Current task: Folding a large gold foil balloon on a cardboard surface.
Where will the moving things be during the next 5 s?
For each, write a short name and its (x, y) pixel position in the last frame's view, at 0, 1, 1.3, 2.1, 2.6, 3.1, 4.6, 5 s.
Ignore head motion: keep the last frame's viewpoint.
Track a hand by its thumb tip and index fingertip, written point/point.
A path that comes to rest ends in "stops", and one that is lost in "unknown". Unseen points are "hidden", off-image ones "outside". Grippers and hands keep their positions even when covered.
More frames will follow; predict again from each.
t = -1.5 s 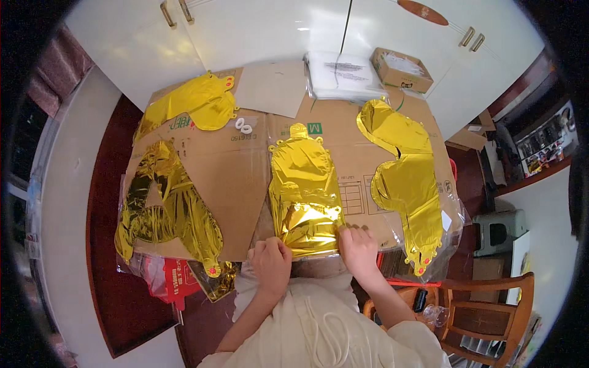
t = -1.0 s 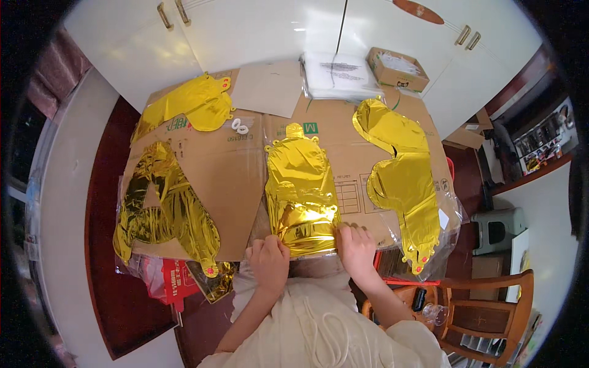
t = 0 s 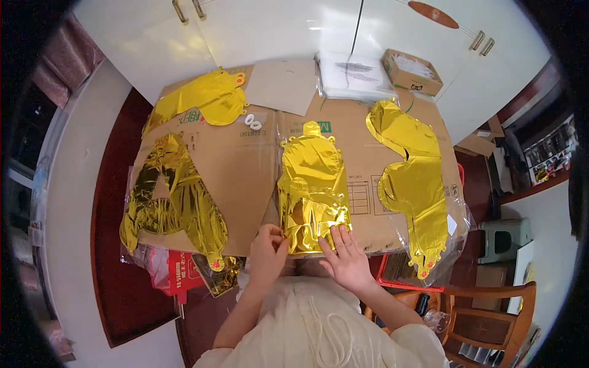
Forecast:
gold foil balloon: (313, 190) (314, 191) (314, 190) (315, 191) (331, 195) (323, 198) (324, 207) (324, 205)
left hand: (286, 240)/(277, 232) (282, 250)/(274, 241) (320, 273)/(309, 250) (325, 276)/(314, 236) (318, 277)/(309, 233) (295, 258)/(302, 243) (328, 191)/(331, 159) (328, 191)/(333, 160)
right hand: (321, 262)/(321, 240) (323, 262)/(319, 241) (324, 262)/(320, 242) (329, 261)/(331, 235) (347, 262)/(339, 247) (316, 263)/(309, 253) (350, 179)/(351, 169) (352, 193)/(348, 174)

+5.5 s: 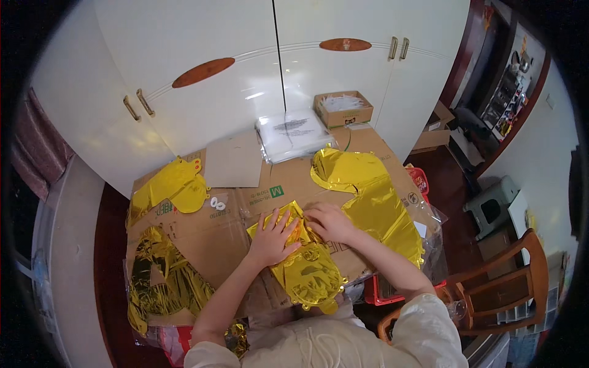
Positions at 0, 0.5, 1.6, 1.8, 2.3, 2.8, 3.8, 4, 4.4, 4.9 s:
left hand: (299, 245)/(295, 218) (295, 239)/(289, 215) (298, 228)/(297, 204) (299, 228)/(297, 203) (299, 227)/(296, 203) (303, 255)/(299, 220) (305, 253)/(307, 226) (306, 252)/(305, 224) (307, 262)/(304, 226) (301, 248)/(299, 224)
right hand: (308, 226)/(303, 213) (304, 230)/(296, 211) (317, 228)/(309, 221) (315, 229)/(307, 219) (320, 246)/(318, 229) (322, 243)/(321, 230) (321, 251)/(321, 242) (324, 257)/(323, 247) (323, 256)/(320, 242) (320, 252)/(314, 242)

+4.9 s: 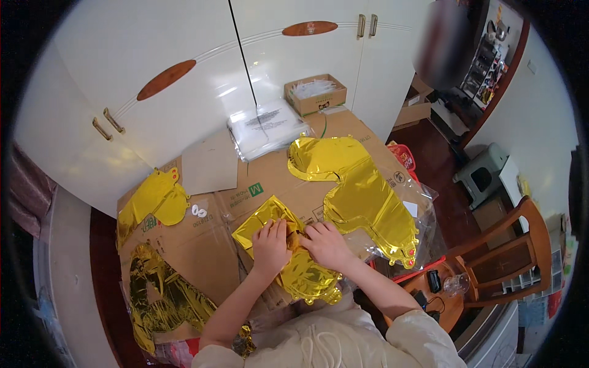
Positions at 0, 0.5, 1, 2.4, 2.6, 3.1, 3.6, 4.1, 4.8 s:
left hand: (289, 244)/(283, 221) (278, 229)/(277, 221) (279, 230)/(278, 221) (301, 250)/(286, 222) (301, 250)/(287, 222) (280, 224)/(277, 201) (287, 231)/(282, 205) (289, 234)/(285, 207) (280, 227)/(273, 199)
right hand: (309, 246)/(302, 237) (300, 231)/(297, 221) (296, 235)/(294, 230) (284, 212)/(278, 205) (287, 218)/(280, 207) (290, 221)/(281, 207) (304, 233)/(296, 219) (325, 252)/(316, 239) (296, 234)/(290, 223)

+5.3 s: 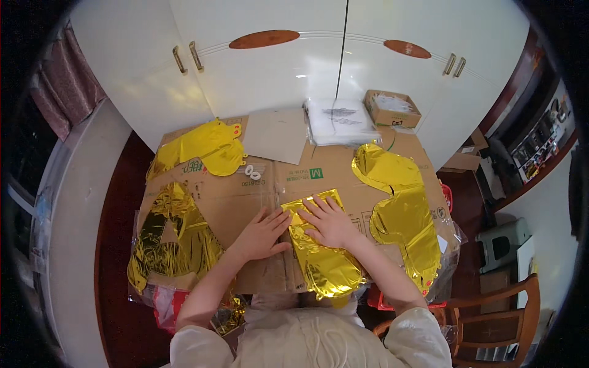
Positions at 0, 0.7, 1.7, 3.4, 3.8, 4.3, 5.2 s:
left hand: (289, 245)/(289, 217) (298, 295)/(310, 270) (312, 289)/(312, 278) (301, 280)/(302, 275) (299, 272)/(296, 266) (299, 260)/(295, 259) (295, 248)/(289, 253)
right hand: (307, 231)/(301, 209) (335, 252)/(323, 232) (353, 273)/(354, 268) (350, 281)/(340, 262) (353, 263)/(345, 255) (349, 256)/(350, 250) (345, 252)/(355, 234)

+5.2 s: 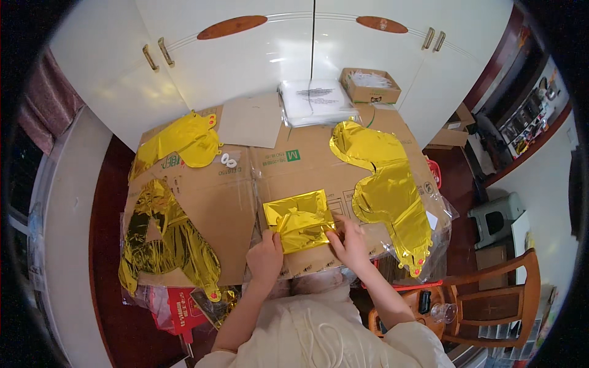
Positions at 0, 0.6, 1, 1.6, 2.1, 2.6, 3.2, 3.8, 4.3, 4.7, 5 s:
left hand: (277, 234)/(272, 239) (277, 233)/(271, 238) (277, 233)/(270, 238) (277, 233)/(270, 236) (277, 231)/(268, 234) (302, 251)/(288, 237) (331, 272)/(311, 236) (330, 275)/(317, 238) (330, 275)/(318, 238) (327, 275)/(318, 239) (323, 274)/(316, 237)
right hand: (329, 235)/(338, 215) (335, 239)/(341, 222) (334, 236)/(340, 223) (325, 225)/(329, 216) (326, 225)/(328, 223) (328, 227)/(328, 225) (328, 228)/(329, 224) (334, 235)/(342, 219) (336, 236)/(342, 230) (325, 252)/(332, 235) (316, 270)/(322, 242)

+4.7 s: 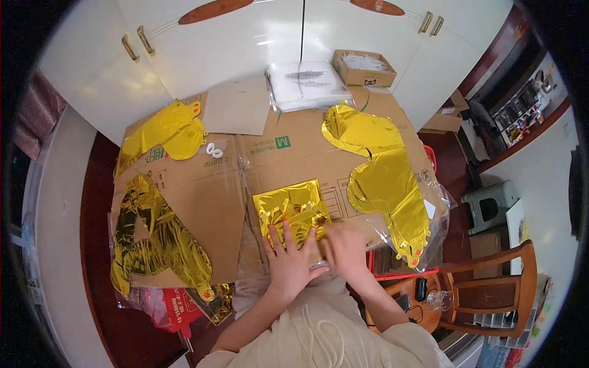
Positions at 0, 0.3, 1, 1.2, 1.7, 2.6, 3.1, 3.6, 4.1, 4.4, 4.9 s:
gold foil balloon: (292, 213) (292, 214) (294, 220) (301, 236) (297, 241) (294, 205) (291, 207) (292, 209) stops
left hand: (322, 268)/(312, 230) (318, 266)/(309, 229) (317, 275)/(307, 237) (304, 284)/(303, 253) (274, 256)/(279, 244) (275, 199)/(276, 192) (269, 200)/(271, 194) (270, 203)/(271, 197) stops
right hand: (320, 244)/(327, 227) (310, 264)/(316, 234) (320, 267)/(321, 244) (331, 268)/(324, 259) (333, 236)/(332, 230) (313, 181)/(313, 170) (313, 179)/(312, 179) (314, 179)/(312, 180) (328, 178)/(316, 180) (326, 180)/(318, 181) (327, 180)/(322, 178)

